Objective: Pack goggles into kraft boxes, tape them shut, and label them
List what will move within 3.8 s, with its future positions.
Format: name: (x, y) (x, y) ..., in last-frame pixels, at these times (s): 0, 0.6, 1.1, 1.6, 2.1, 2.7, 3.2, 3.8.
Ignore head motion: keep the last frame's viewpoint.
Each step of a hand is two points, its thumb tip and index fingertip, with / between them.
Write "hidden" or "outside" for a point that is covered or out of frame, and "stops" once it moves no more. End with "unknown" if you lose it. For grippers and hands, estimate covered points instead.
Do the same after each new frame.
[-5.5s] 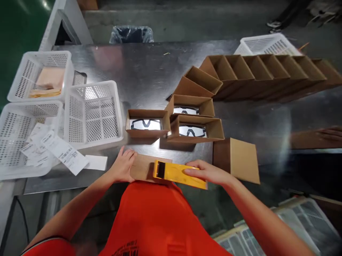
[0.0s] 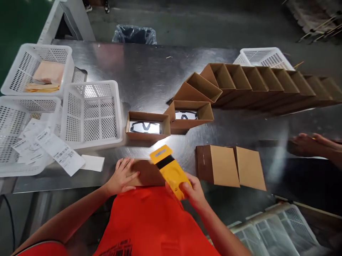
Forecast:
yellow tape dispenser: (170, 171) (152, 179) (142, 179) (139, 177) (141, 178) (200, 178) (221, 184) (254, 193)
kraft box: (144, 173) (139, 167) (123, 172) (125, 170) (124, 172) (145, 172) (151, 172) (176, 166)
left hand: (135, 186)/(140, 174) (129, 170)/(130, 175) (109, 167)/(107, 172) (120, 170)/(121, 172) (129, 187)/(120, 160) (125, 182)/(128, 159) (163, 181)/(165, 161) (160, 173)/(161, 160)
right hand: (178, 178)/(172, 179) (161, 177)/(165, 182) (142, 173)/(149, 181) (138, 173)/(147, 180) (141, 172)/(149, 179) (194, 175)/(205, 181) unknown

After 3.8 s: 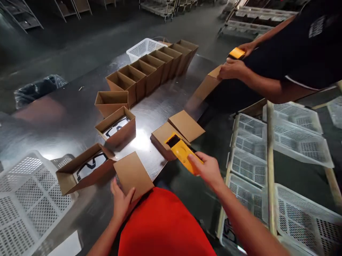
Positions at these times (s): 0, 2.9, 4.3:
yellow tape dispenser: (183, 153) (100, 222) (99, 227)
kraft box: (133, 177) (154, 153) (154, 153)
kraft box: (87, 169) (75, 242) (102, 222)
right hand: (189, 152)/(194, 161) (103, 220)/(116, 216) (95, 226)/(111, 219)

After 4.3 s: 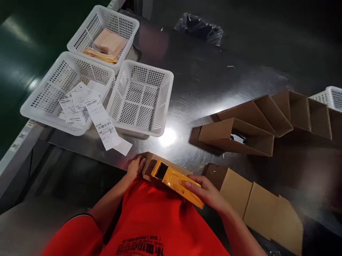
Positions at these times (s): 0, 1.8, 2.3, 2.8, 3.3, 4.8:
yellow tape dispenser: (175, 182) hidden (195, 189) (233, 205) (291, 230) (202, 166)
kraft box: (150, 166) (156, 169) (155, 166) (183, 185) (165, 160) (209, 178)
kraft box: (236, 138) (236, 138) (236, 138) (236, 138) (236, 138) (154, 171)
left hand: (145, 159)/(145, 161) (174, 189)/(182, 167) (171, 186)/(181, 166) (180, 202)/(200, 179) (164, 164)/(157, 153) (137, 175)/(140, 164)

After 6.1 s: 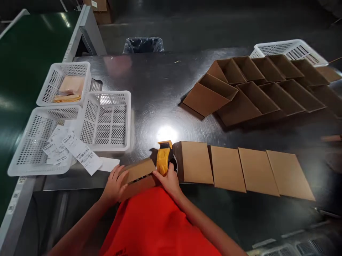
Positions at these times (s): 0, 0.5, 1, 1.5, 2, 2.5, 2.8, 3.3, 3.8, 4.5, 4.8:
yellow tape dispenser: (168, 158) (169, 158) (153, 173) (158, 180) (152, 180) (151, 179) (151, 179) (151, 175) (177, 183) (183, 199) (166, 184)
kraft box: (138, 178) (140, 174) (139, 175) (141, 166) (128, 169) (131, 169) (130, 170) (141, 167) (138, 171) (145, 167) (145, 169)
left hand: (125, 180)/(128, 170) (125, 176)/(129, 169) (131, 169)/(134, 162) (131, 165)/(133, 173) (110, 168)/(113, 170) (127, 168)/(129, 172) (124, 179)/(126, 167) (133, 184)/(135, 157) (124, 178)/(129, 154) (146, 184)/(156, 165) (150, 187)/(162, 167)

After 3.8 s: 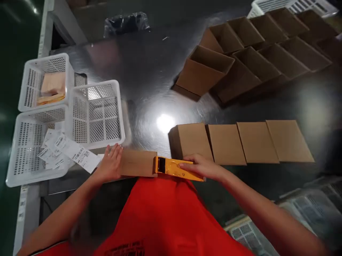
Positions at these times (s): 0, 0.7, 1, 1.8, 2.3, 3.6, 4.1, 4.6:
yellow tape dispenser: (177, 169) (186, 182) (168, 171) (279, 169) (198, 100) (178, 98) stops
kraft box: (137, 163) (142, 158) (142, 159) (155, 132) (150, 130) (155, 144) stops
long white shipping label: (78, 153) (78, 153) (78, 153) (78, 153) (78, 153) (87, 155) (104, 141) (151, 179)
left hand: (125, 172)/(126, 148) (147, 174)/(155, 154) (151, 176)/(161, 155) (148, 162)/(155, 157) (155, 149)/(158, 131) (86, 149)/(84, 149) (89, 164)/(93, 162) (141, 199)/(139, 201)
right hand: (178, 166)/(187, 170) (192, 180)/(199, 188) (171, 167)/(175, 170) (321, 177)/(306, 189) (204, 111)/(204, 107) unknown

